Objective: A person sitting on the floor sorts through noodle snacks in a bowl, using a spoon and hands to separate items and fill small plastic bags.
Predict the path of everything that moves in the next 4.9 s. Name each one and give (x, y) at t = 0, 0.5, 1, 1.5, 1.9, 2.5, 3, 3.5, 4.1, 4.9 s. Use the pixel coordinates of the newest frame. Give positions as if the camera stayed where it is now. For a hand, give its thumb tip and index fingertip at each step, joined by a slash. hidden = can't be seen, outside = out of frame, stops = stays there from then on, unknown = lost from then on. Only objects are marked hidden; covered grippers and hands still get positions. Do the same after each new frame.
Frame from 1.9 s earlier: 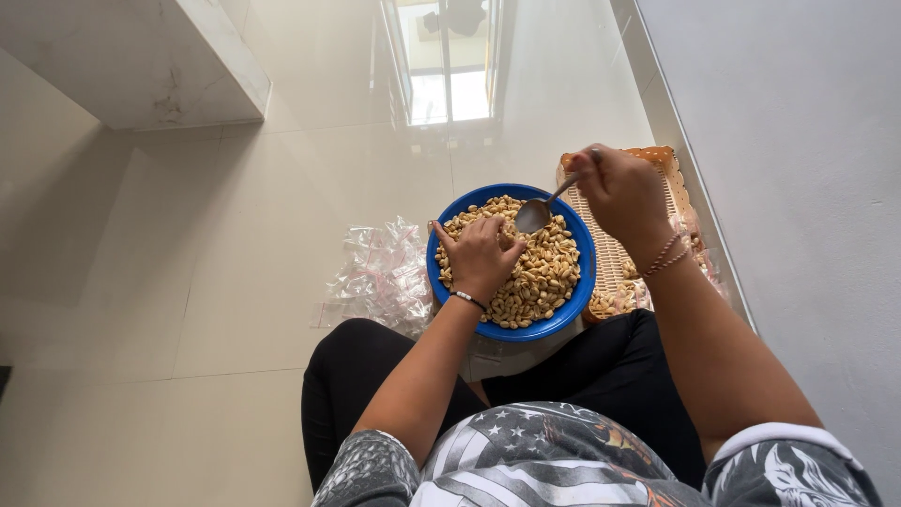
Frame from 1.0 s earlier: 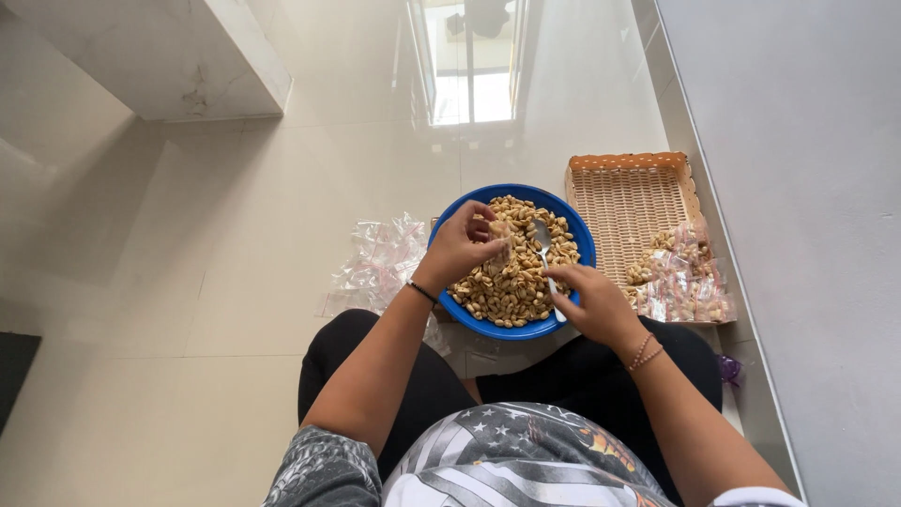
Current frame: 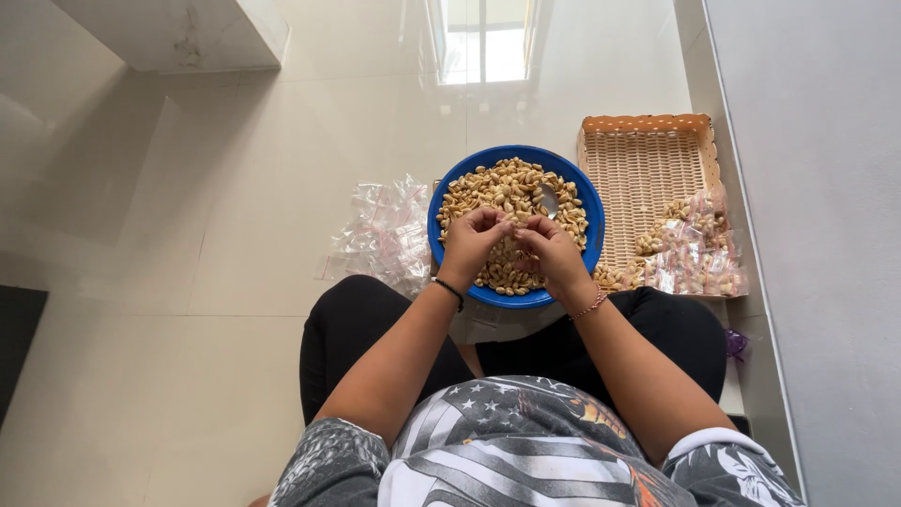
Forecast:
small clear plastic bag: (512, 237) (512, 241) (510, 244) (506, 244) (501, 245) (508, 246) (510, 244) (510, 234) (507, 224) (517, 211)
left hand: (512, 225)/(506, 216) (510, 229)/(512, 224) (504, 228)/(507, 227) (505, 226)/(505, 232) (498, 231)/(503, 234) (507, 229)/(508, 229) (512, 233)/(511, 231) (519, 246)/(511, 220) (516, 234)/(504, 200) (522, 227)/(515, 207)
right hand: (517, 230)/(522, 226) (517, 235)/(520, 231) (513, 236)/(514, 235) (511, 231)/(514, 235) (510, 236)/(512, 240) (519, 236)/(520, 236) (517, 233)/(517, 235) (522, 232)/(526, 232) (510, 242)/(517, 231) (519, 233)/(519, 199)

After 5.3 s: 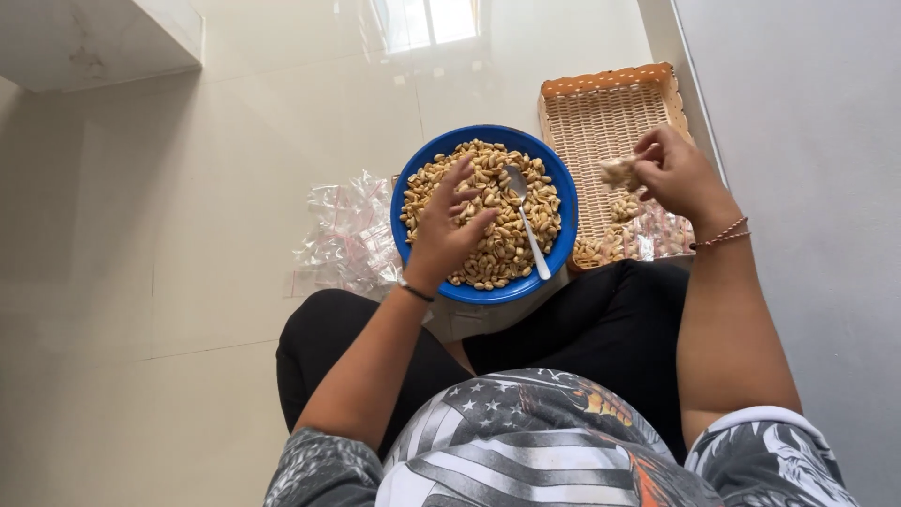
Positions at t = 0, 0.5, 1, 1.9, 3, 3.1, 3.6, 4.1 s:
small clear plastic bag: (619, 173) (594, 251) (590, 249) (585, 255) (583, 255) (583, 255) (583, 255) hidden
small clear plastic bag: hidden hidden hidden hidden (351, 230) (343, 224) (457, 170) (460, 204)
small clear plastic bag: hidden hidden hidden hidden hidden hidden (446, 221) (381, 252)
left hand: (497, 211)/(468, 154) (441, 227)/(430, 200) (437, 227)/(428, 202) (391, 252)/(367, 231) (356, 245)/(346, 215) (349, 240)/(337, 214) (444, 192)/(441, 179) (387, 226)/(381, 222)
right hand: (636, 166)/(635, 150) (586, 235)/(590, 233) (576, 237)/(580, 232) (587, 252)/(589, 242) (579, 239)/(584, 229) (586, 228)/(590, 217) (506, 164)/(485, 154) (477, 200)/(487, 204)

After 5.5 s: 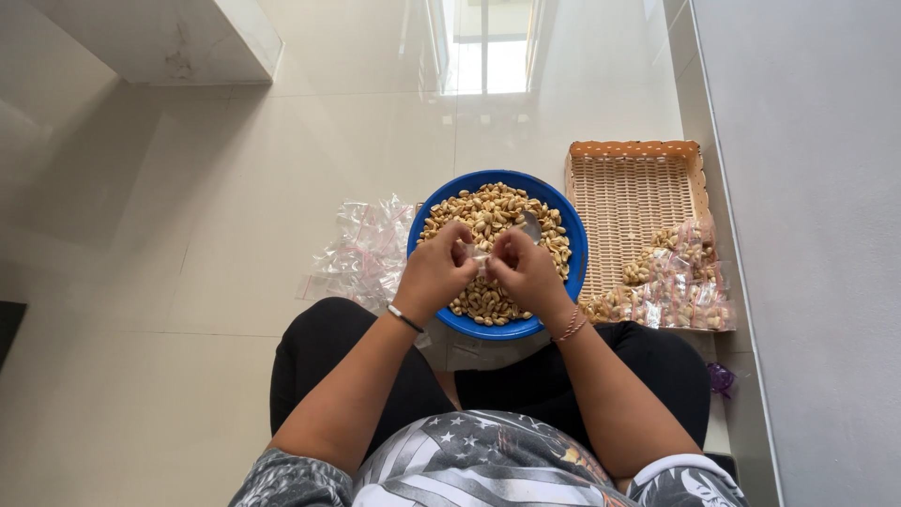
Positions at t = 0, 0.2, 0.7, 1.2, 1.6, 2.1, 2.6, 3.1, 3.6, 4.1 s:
metal spoon: (532, 234) (532, 234) (532, 234) (532, 234) (532, 234) (532, 234) (520, 265) (550, 238) (569, 226) (552, 195)
small clear plastic bag: (481, 265) (479, 259) (479, 265) (480, 258) (470, 257) (441, 247) (440, 245) (446, 249) (463, 231) (491, 230)
left hand: (472, 264)/(470, 245) (471, 261)/(471, 248) (483, 272)/(490, 229) (483, 269)/(479, 235) (475, 271)/(472, 239) (458, 259)/(446, 223) (456, 257)/(445, 220) (459, 261)/(451, 223) (471, 245)/(462, 210) (495, 239)/(486, 208)
right hand: (491, 260)/(492, 257) (489, 263)/(478, 259) (492, 264)/(481, 259) (495, 260)/(483, 259) (480, 268)/(468, 266) (559, 348)/(537, 302) (545, 311)/(531, 296) (585, 219)/(566, 234) (631, 195)/(603, 214) (599, 150)/(581, 176)

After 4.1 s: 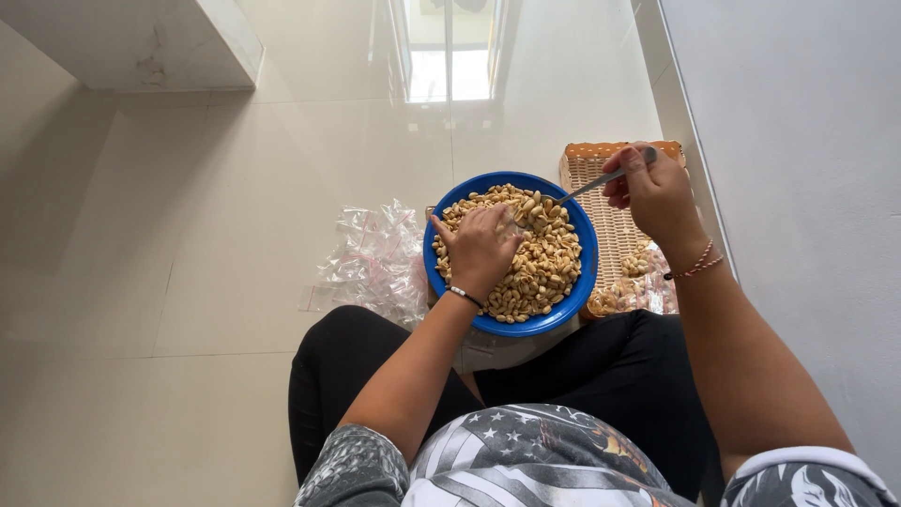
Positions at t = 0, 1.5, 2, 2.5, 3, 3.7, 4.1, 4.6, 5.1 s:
metal spoon: (580, 190) (550, 208) (565, 229) (596, 211) (549, 203) (586, 205) (547, 262) (578, 245) (578, 245)
small clear plastic bag: (512, 228) (506, 237) (499, 236) (501, 235) (504, 235) (501, 231) (497, 240) (508, 269) (510, 273)
left hand: (517, 236)/(507, 207) (528, 242)/(513, 208) (514, 243)/(502, 212) (510, 245)/(498, 216) (511, 244)/(499, 217) (512, 248)/(500, 214) (492, 243)/(509, 200) (508, 259)/(516, 222) (509, 258)/(509, 252)
right hand: (628, 146)/(607, 172) (567, 184)/(568, 192) (594, 205)/(583, 220) (652, 178)/(627, 197) (568, 181)/(570, 190) (618, 211)/(608, 214) (551, 306)/(543, 291) (514, 261)/(511, 251) (515, 267)/(518, 251)

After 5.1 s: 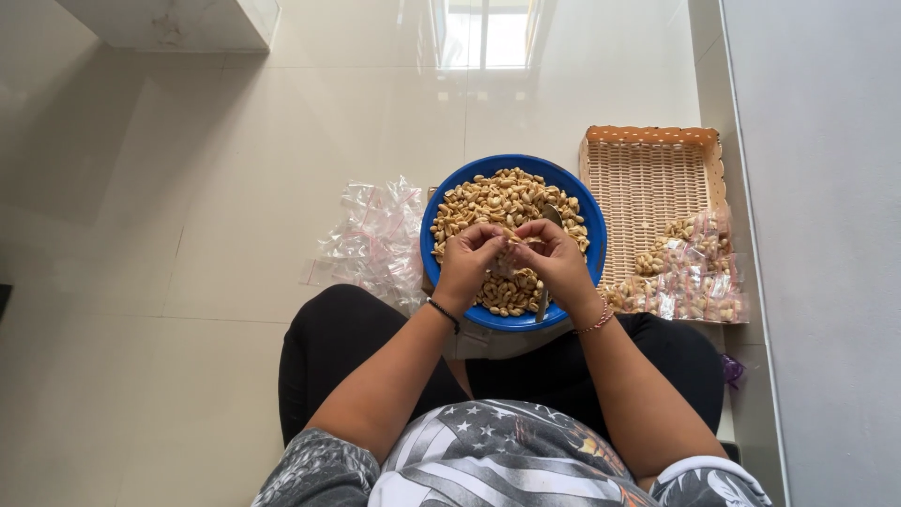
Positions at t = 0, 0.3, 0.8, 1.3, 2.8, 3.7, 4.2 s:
small clear plastic bag: (507, 255) (512, 260) (513, 262) (508, 260) (506, 260) (511, 237) (509, 228)
left hand: (507, 239)/(507, 233) (518, 247)/(514, 240) (515, 246)/(513, 240) (507, 241)/(509, 236) (509, 245)/(507, 239) (515, 246)/(504, 224) (513, 232)/(506, 214)
right hand: (512, 249)/(518, 233) (520, 244)/(523, 242) (520, 246)/(519, 243) (520, 241)/(519, 244) (513, 250)/(512, 246) (524, 243)/(525, 251) (519, 249)/(522, 232)

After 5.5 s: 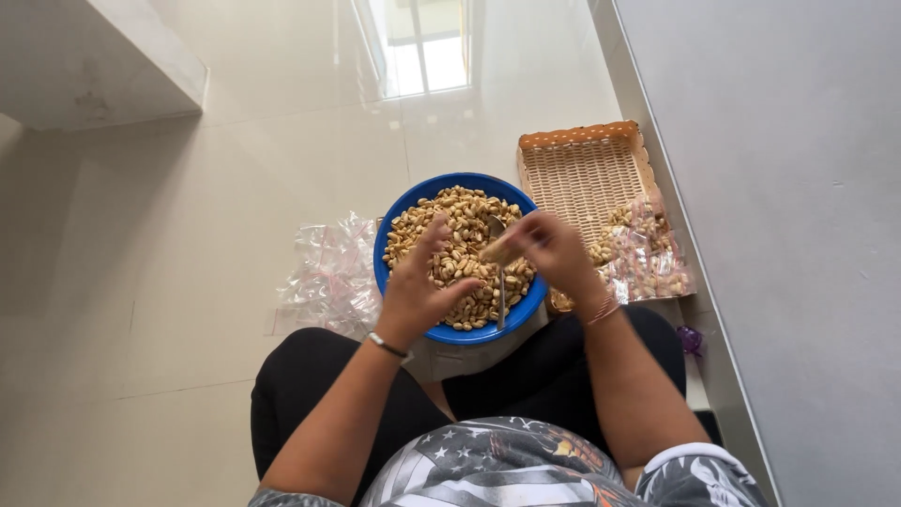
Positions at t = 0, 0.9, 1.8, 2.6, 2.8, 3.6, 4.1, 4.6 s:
small clear plastic bag: (501, 249) (589, 253) stops
small clear plastic bag: hidden hidden (327, 269) (438, 259) (447, 269) (448, 272) (440, 264) (440, 265)
left hand: (476, 282)/(441, 215) (330, 270)/(319, 259) (327, 262)/(320, 256) (449, 264)/(435, 260) (446, 262)/(442, 261) (442, 267)/(440, 274) (456, 269)/(442, 244) (454, 271)/(443, 241)
right hand: (513, 235)/(517, 231) (615, 197)/(628, 183) (803, 442)/(783, 391) (453, 253)/(454, 251) (448, 264)/(444, 260) (461, 270)/(454, 274) (452, 270)/(443, 263) (457, 270)/(441, 268)

